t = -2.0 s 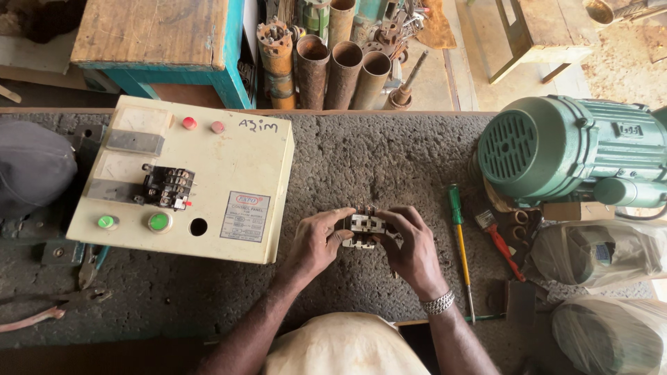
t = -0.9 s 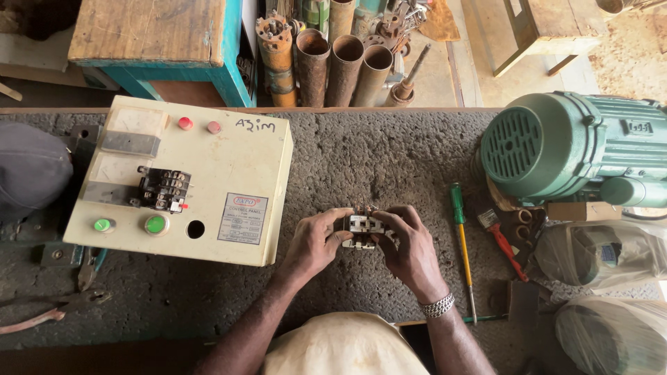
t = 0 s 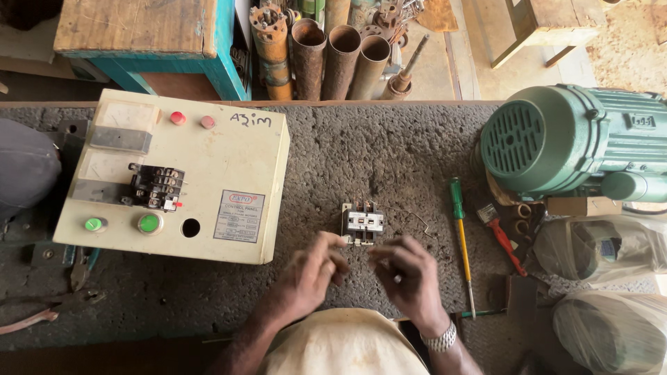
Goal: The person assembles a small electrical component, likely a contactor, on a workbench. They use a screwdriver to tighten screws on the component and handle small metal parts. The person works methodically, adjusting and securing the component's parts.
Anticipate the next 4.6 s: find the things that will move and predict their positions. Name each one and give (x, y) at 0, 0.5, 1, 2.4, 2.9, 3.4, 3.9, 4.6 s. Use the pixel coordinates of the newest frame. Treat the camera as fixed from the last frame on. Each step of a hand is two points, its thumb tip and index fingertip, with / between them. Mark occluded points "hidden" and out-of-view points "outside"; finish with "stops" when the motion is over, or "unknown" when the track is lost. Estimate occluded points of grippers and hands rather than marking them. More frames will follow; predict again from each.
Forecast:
left hand: (333, 260)/(344, 247) (359, 286)/(362, 230) (368, 246)/(365, 222) (366, 239)/(360, 215) (368, 242)/(364, 216) (371, 239)/(363, 215) (369, 236)/(361, 210) (366, 236)/(357, 207)
right hand: (370, 261)/(368, 252) (360, 278)/(358, 274) (388, 227)/(385, 221) (378, 232)/(383, 218) (383, 233)/(385, 227) (385, 228)/(390, 227) (378, 226)/(386, 221) (373, 221)/(383, 224)

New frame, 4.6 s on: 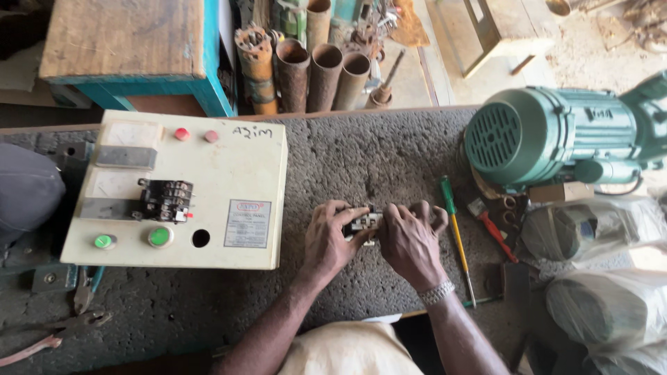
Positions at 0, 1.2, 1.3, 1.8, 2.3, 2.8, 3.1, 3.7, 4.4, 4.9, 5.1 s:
small black and white contactor: (364, 225) (375, 225) (370, 226) (353, 233) (351, 231) (351, 230) (353, 229) (364, 225) (379, 233) stops
green-handled screwdriver with yellow shaft: (457, 235) (457, 235) (457, 235) (457, 235) (457, 235) (457, 235) (457, 235) (457, 235) (453, 229) (548, 184) (460, 181)
left hand: (373, 238)/(362, 211) (359, 243)/(352, 209) (357, 241)/(352, 212) (351, 234)/(351, 215) (351, 235)/(350, 213) (351, 234)/(349, 212) (352, 234)/(351, 215) (350, 233)/(349, 210) (336, 233)/(331, 221) (371, 232)/(376, 226) (405, 228)/(414, 208)
right hand: (380, 222)/(390, 224) (387, 263)/(383, 256) (382, 245)/(378, 237) (360, 224)/(359, 215) (354, 221)/(357, 214) (349, 225)/(358, 214) (348, 224)/(362, 216) (359, 223)/(365, 214) (457, 243)/(467, 244) (506, 213)/(506, 196) (440, 199)/(436, 187)

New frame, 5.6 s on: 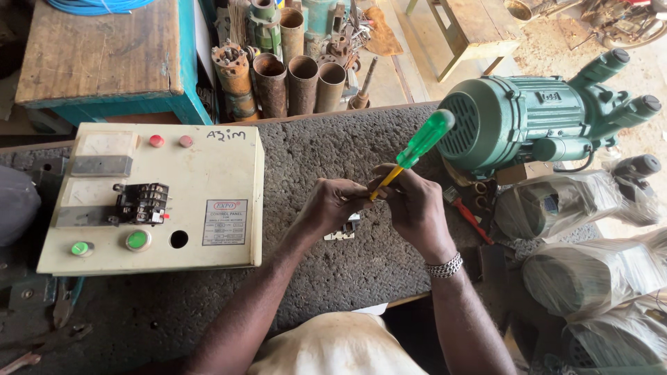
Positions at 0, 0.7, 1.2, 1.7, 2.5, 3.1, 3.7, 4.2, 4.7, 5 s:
green-handled screwdriver with yellow shaft: (398, 170) (396, 172) (395, 170) (393, 176) (391, 179) (402, 180) (383, 179) (379, 178) (377, 177) (363, 181)
left hand: (372, 204)/(372, 194) (371, 205)/(370, 196) (370, 204)/(370, 194) (371, 205)/(371, 198) (373, 209)/(368, 196) (379, 206)/(373, 201) (349, 209)/(352, 203) (349, 207)/(353, 201) (347, 206)/(352, 201) (348, 202)/(344, 200)
right hand: (385, 187)/(378, 169) (383, 187)/(375, 165) (383, 184)/(377, 169) (384, 189)/(374, 171) (369, 191)/(383, 184) (378, 193)/(375, 183) (356, 193)/(351, 185) (354, 194)/(354, 177) (351, 195)/(352, 181) (339, 201)/(351, 186)

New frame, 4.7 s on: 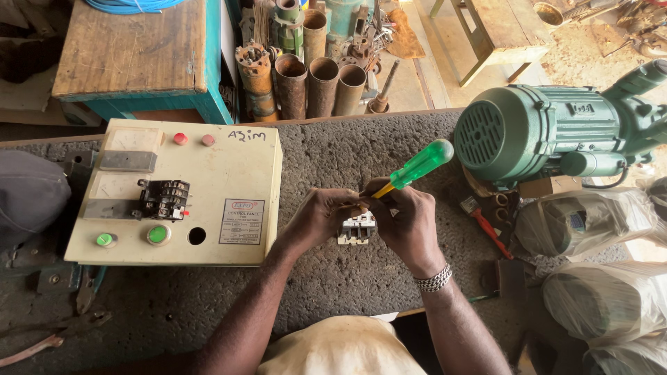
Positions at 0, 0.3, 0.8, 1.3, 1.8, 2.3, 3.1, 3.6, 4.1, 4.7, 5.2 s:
green-handled screwdriver with yellow shaft: (394, 184) (380, 188) (372, 192) (373, 192) (371, 197) (375, 194) (384, 192) (383, 195) (356, 196) (340, 195) (379, 198)
left hand: (361, 211)/(367, 207) (363, 208)/(358, 205) (364, 209)/(359, 208) (362, 207)/(357, 208) (362, 209)/(357, 209) (360, 210)/(363, 203) (362, 213)/(369, 206) (362, 213)/(368, 208) (361, 227)/(360, 204) (362, 248)/(351, 211) (361, 249)/(353, 213)
right hand: (366, 201)/(368, 187) (354, 206)/(366, 192) (348, 210)/(362, 199) (347, 209)/(360, 198) (344, 215)/(356, 202) (352, 207)/(357, 198) (360, 205)/(371, 192) (356, 208)/(367, 192) (377, 196)/(358, 151) (371, 196)/(347, 164) (418, 182)/(429, 138)

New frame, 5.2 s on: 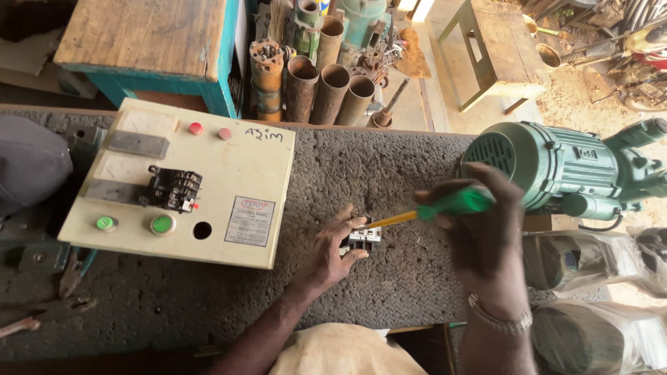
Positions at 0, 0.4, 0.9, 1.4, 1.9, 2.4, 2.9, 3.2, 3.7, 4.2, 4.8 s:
green-handled screwdriver with yellow shaft: (417, 215) (506, 232) (433, 207) (437, 212) (433, 207) (434, 205) (493, 276) (474, 297) (443, 245) (426, 274) (415, 237)
left hand: (367, 257)/(363, 220) (364, 254)/(351, 226) (368, 261)/(349, 230) (366, 263)/(347, 212) (368, 257)/(353, 215) (370, 251)/(356, 212) (370, 258)/(359, 216) (371, 259)/(361, 218) stops
right hand: (460, 204)/(477, 163) (520, 212)/(517, 189) (420, 202)/(430, 176) (406, 237)/(407, 222) (440, 194)/(437, 194) (431, 201)/(440, 193) (521, 274)/(504, 259) (542, 296)/(514, 284) (494, 267)/(474, 242) (467, 294)/(446, 288) (490, 247)/(462, 228)

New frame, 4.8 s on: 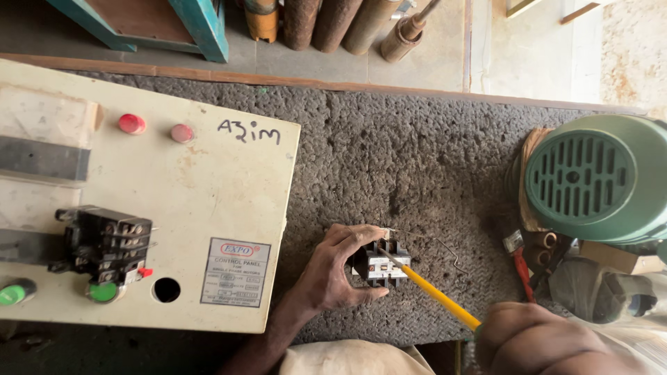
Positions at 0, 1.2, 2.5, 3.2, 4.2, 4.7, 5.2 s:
green-handled screwdriver with yellow shaft: (459, 311) (434, 327) (419, 315) (420, 316) (455, 311) (457, 324) (461, 318)
left hand: (386, 295)/(379, 231) (386, 297)/(381, 233) (363, 230)/(367, 224) (364, 230)/(369, 226) (367, 293)/(368, 246) (365, 293)/(366, 248) (363, 291)/(363, 243)
right hand: (568, 362)/(532, 321) (539, 374)/(503, 347) (476, 364)/(461, 329) (481, 363)/(465, 326) (539, 345)/(516, 303) outside/(506, 324) (568, 350)/(479, 295)

